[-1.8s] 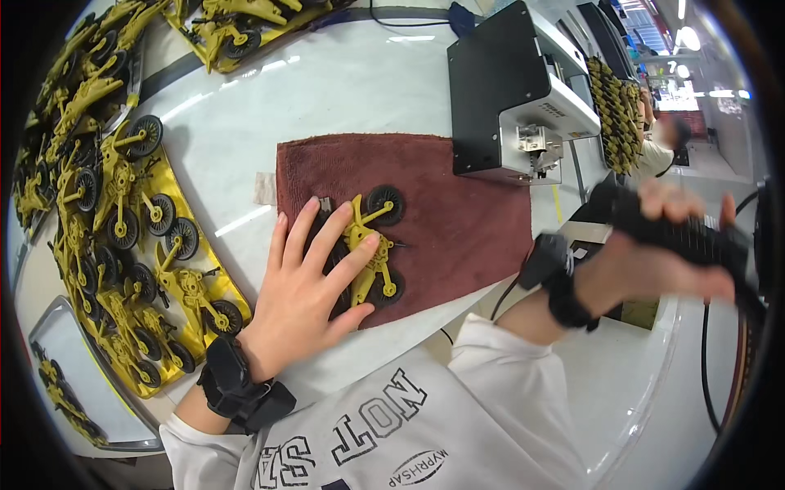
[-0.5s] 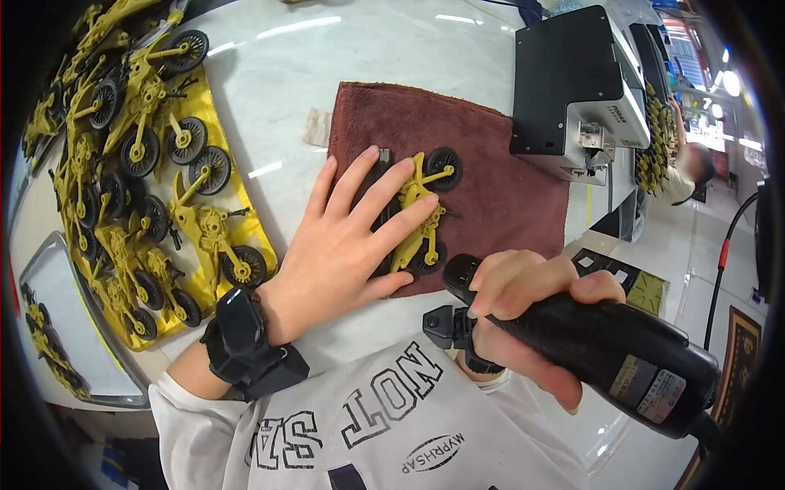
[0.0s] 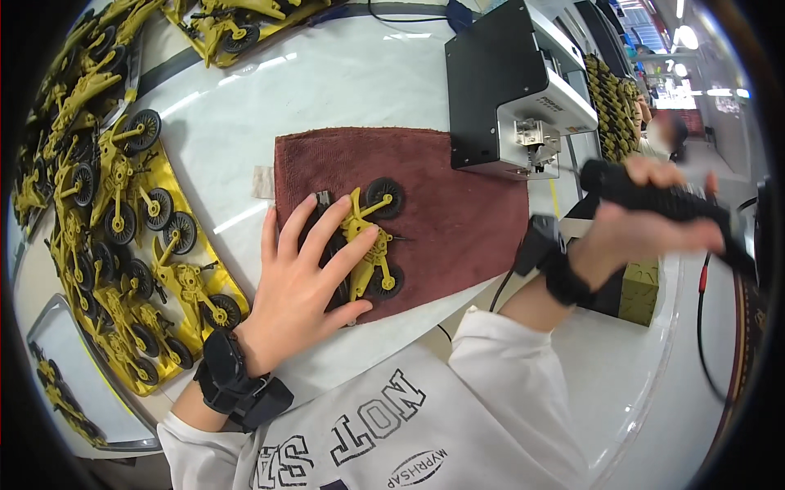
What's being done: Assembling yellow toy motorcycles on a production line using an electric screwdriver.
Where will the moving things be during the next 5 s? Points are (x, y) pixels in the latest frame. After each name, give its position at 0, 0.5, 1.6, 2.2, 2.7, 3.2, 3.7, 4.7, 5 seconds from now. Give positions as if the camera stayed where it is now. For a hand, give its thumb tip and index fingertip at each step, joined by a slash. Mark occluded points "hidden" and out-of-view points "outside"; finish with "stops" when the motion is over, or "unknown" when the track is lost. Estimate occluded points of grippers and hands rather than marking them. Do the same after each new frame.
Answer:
black electric screwdriver: (662, 206) (538, 395) (479, 374) (554, 266) (552, 245) (547, 267) (548, 300) stops
yellow toy motorcycle: (70, 225) (70, 225) (70, 225) (70, 225) (70, 225) (70, 225) (66, 231) (353, 248) (352, 250)
left hand: (359, 304)/(374, 234) (358, 306)/(372, 232) (358, 304)/(378, 231) (373, 290)/(390, 220) unknown
right hand: (720, 252)/(700, 162) (539, 481)/(621, 338) (476, 458)/(509, 329) (593, 292)/(587, 208) (577, 260)/(555, 177) (556, 303)/(555, 192) (547, 345)/(558, 232) (562, 349)/(564, 237) (560, 351)/(564, 239)

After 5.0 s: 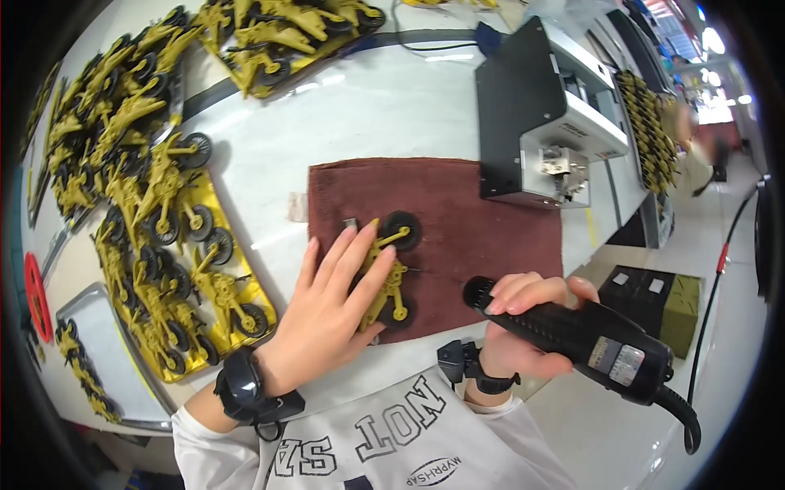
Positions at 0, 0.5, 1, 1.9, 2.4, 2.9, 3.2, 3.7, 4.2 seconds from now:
black electric screwdriver: (570, 334) (687, 196) (663, 279) (580, 293) (577, 299) (586, 298) (581, 283) (549, 276) (519, 259)
yellow toy motorcycle: (385, 274) (389, 276) (396, 270) stops
left hand: (372, 328)/(393, 253) (378, 333)/(380, 252) (387, 332)/(383, 247) (386, 330)/(377, 252) (388, 326)/(374, 232) (366, 278)/(367, 224) (366, 285)/(373, 222) (386, 304)/(387, 221) (384, 313)/(391, 222)
right hand: (571, 392)/(590, 277) (720, 202)/(693, 144) (710, 328)/(694, 203) (647, 401)/(638, 172) (646, 410)/(645, 178) (663, 388)/(650, 186) (652, 376)/(628, 168) (609, 382)/(567, 140) (497, 355)/(491, 157)

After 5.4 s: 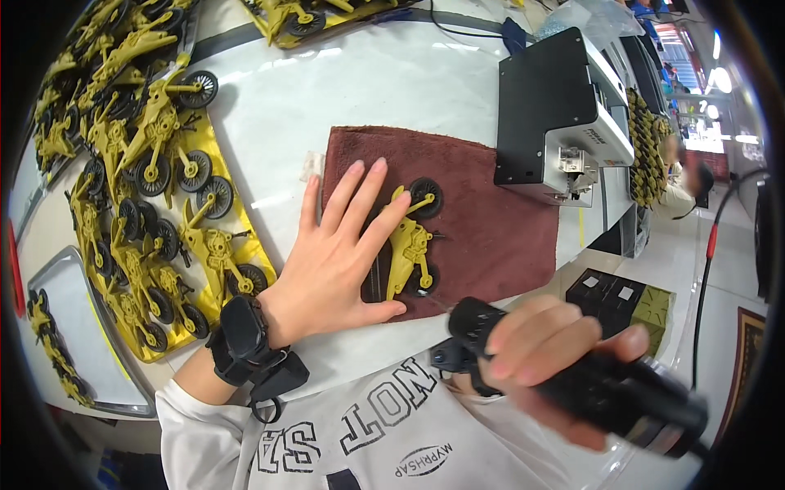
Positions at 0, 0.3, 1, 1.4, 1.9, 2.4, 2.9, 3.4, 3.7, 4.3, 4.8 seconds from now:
black electric screwdriver: (579, 374) (539, 395) (533, 369) (533, 362) (513, 385) (684, 227) (585, 379) (572, 344) (657, 323) (638, 320) (604, 294)
left hand: (394, 301)/(404, 195) (384, 297)/(404, 197) (371, 312)/(414, 208) (385, 307)/(416, 212) (391, 293)/(419, 209) (386, 298)/(421, 218) (393, 304)/(414, 221) stops
right hand: (583, 460)/(648, 329) (524, 476)/(602, 355) (527, 453)/(569, 298) (522, 438)/(563, 297) (467, 447)/(505, 330) (714, 243)/(701, 180) (572, 458)/(631, 323) (503, 409)/(568, 296) (671, 409)/(704, 289) (664, 404)/(701, 258) (627, 381)/(637, 206)

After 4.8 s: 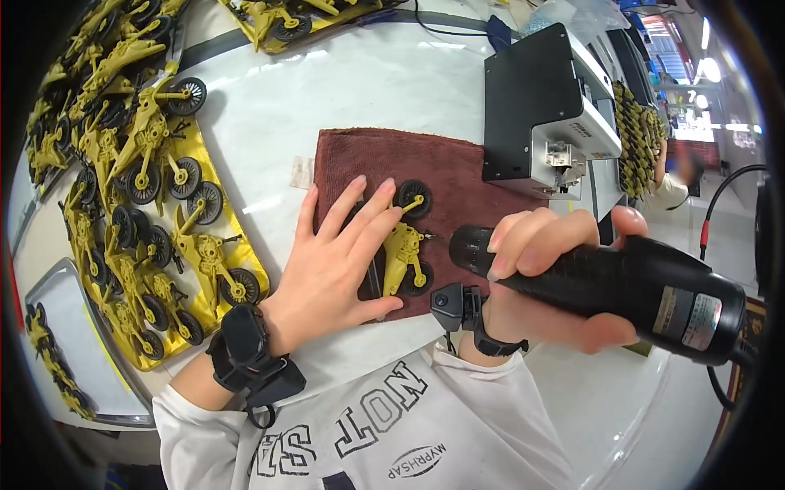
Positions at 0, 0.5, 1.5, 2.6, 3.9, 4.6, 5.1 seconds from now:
black electric screwdriver: (601, 284) (577, 257) (641, 287) (643, 284) (571, 414) (589, 457) (621, 371)
yellow toy motorcycle: (404, 243) (404, 247) (403, 243) (401, 242) (47, 334) stops
yellow toy motorcycle: (81, 228) (81, 228) (81, 228) (81, 228) (87, 239) (96, 279) (391, 236)
left hand: (390, 300)/(395, 209) (391, 300)/(394, 212) (393, 300)/(409, 228) (389, 292)/(399, 225) (91, 269)/(67, 184) (109, 351)/(65, 194) (375, 287)/(395, 193)
right hand: (628, 371)/(631, 196) (560, 303)/(571, 186) (676, 335)/(668, 220) (683, 376)/(710, 216) outside outside/(526, 442) (637, 420)/(672, 362)

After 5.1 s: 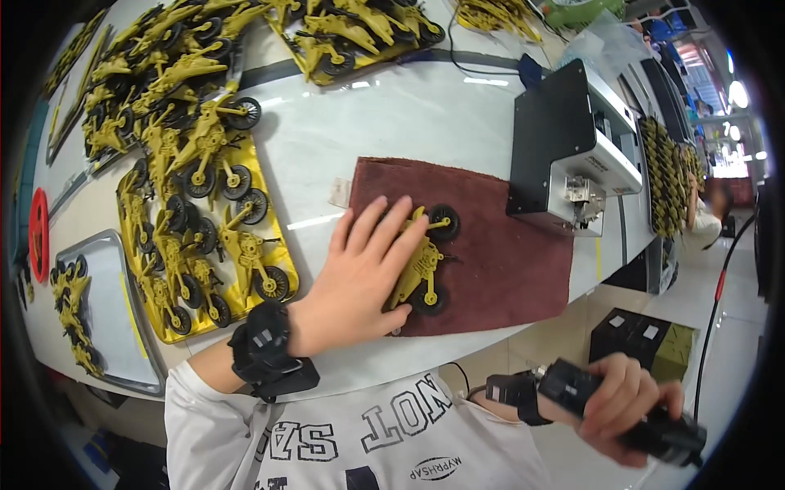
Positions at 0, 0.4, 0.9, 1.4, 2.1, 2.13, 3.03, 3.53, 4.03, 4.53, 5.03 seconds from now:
black electric screwdriver: (619, 410) (683, 290) (675, 264) (587, 310) (581, 317) (614, 334) (582, 294) (585, 272) (683, 238) (615, 231) (590, 194)
left hand: (399, 305)/(425, 219) (407, 311)/(412, 225) (407, 312)/(420, 238) (409, 316)/(419, 233) (403, 305)/(416, 227) (405, 310)/(419, 231) (410, 320)/(424, 235) (410, 313)/(428, 241) stops
right hand: (629, 464)/(674, 405) (718, 305)/(714, 249) (705, 271)/(694, 208) (568, 385)/(620, 215) (561, 336)/(576, 191) (628, 369)/(648, 217) (560, 331)/(592, 205) (523, 296)/(543, 217) (704, 224)/(698, 194) (635, 239)/(611, 137) (510, 181)/(556, 144)

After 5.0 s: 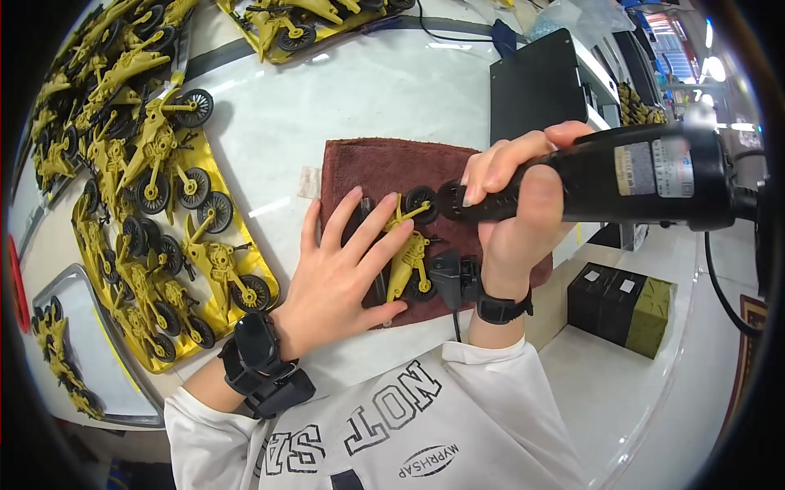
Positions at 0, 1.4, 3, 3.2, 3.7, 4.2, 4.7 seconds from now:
black electric screwdriver: (589, 180) (650, 263) (546, 371) (564, 381) (667, 207) (570, 383) (557, 351)
right hand: (504, 167)/(549, 123) (676, 261)/(669, 202) (510, 434)/(504, 296) (550, 453)/(569, 330) (710, 242)/(686, 160) (575, 448)/(624, 331) (524, 414)/(566, 299)

